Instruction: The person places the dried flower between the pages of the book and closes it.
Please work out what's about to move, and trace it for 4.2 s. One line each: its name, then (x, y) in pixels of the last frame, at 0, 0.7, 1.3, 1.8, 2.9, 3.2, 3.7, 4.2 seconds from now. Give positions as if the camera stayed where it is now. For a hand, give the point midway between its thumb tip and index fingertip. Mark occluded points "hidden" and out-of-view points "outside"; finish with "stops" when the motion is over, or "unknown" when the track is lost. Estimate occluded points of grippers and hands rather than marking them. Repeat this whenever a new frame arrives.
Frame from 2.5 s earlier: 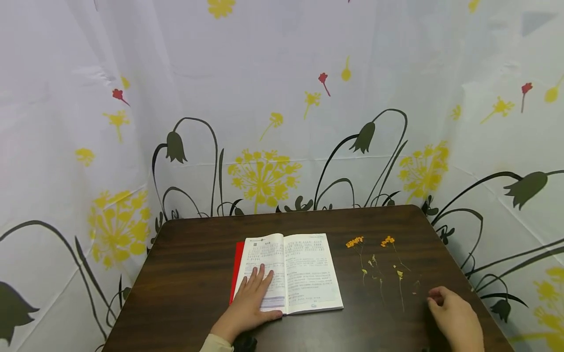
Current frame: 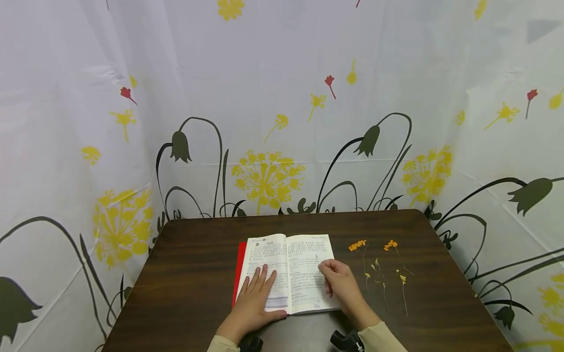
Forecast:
tiny dark dried flower sprig: (317, 262) (302, 261) (299, 262) (298, 261) (298, 261) (298, 261) (298, 261) hidden
right hand: (308, 266) (295, 261) (295, 259) (306, 265) (318, 294) (316, 291) (321, 275) (328, 267)

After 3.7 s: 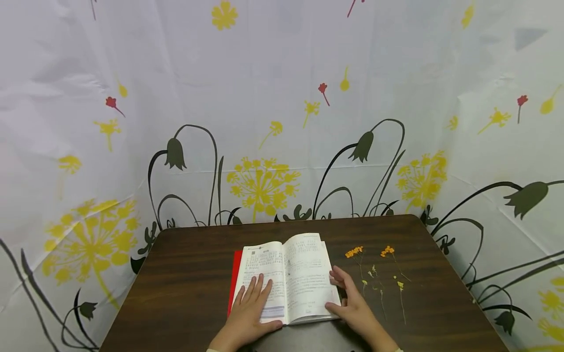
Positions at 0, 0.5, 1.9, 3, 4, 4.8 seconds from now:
left hand: (267, 299) (267, 299) (266, 295) (247, 281) (274, 296) (274, 296)
right hand: (317, 283) (325, 274) (280, 308) (270, 313) (274, 304) (293, 329)

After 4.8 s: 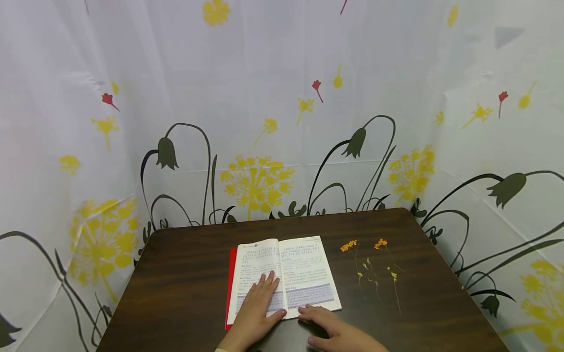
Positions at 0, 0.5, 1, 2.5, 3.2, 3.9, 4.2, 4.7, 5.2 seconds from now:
small yellow dried flower with long stem: (394, 280) (394, 280) (394, 279) (388, 273) (356, 259) (308, 251) (290, 253) (290, 254) (287, 261)
right hand: (293, 323) (372, 303) (386, 306) (384, 301) (346, 285) (302, 274) (284, 277) stops

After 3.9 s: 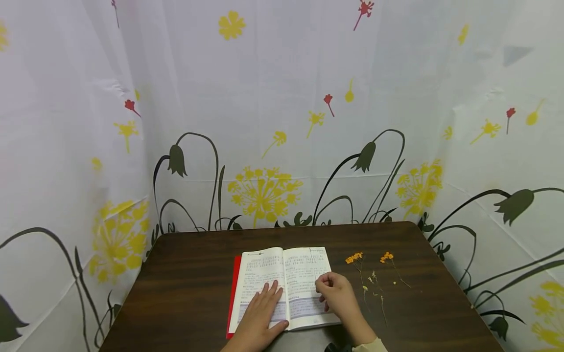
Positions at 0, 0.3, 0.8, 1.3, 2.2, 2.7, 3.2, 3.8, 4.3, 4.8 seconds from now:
small yellow dried flower with long stem: (312, 259) (294, 261) (294, 262) (291, 269) (286, 269) stops
right hand: (305, 282) (288, 286) (288, 286) (286, 285) (282, 286) (289, 293) (308, 312) (315, 312) stops

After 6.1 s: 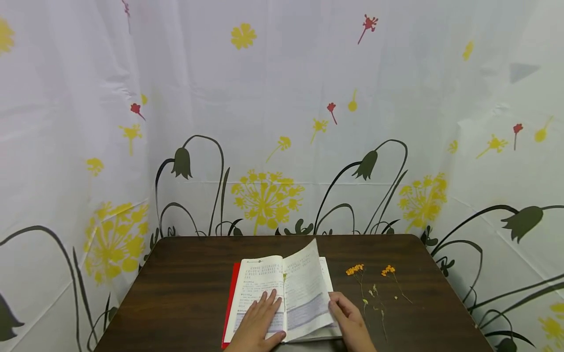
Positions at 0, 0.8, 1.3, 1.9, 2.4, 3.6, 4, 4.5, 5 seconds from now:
left hand: (275, 312) (273, 310) (254, 305) (241, 296) (273, 305) (278, 315) stops
right hand: (315, 300) (279, 315) (271, 329) (266, 336) (271, 334) (301, 293) (343, 259) (353, 278) (351, 286)

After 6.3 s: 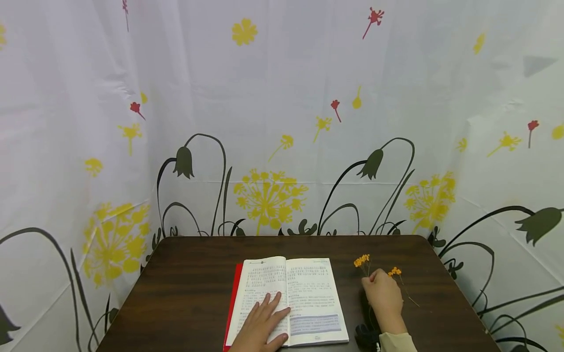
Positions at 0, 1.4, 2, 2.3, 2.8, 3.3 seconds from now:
dried flower with wide orange cluster: (363, 265) (303, 287) (298, 286) stops
right hand: (355, 280) (295, 297) (294, 305) (296, 310) (314, 319) (322, 316)

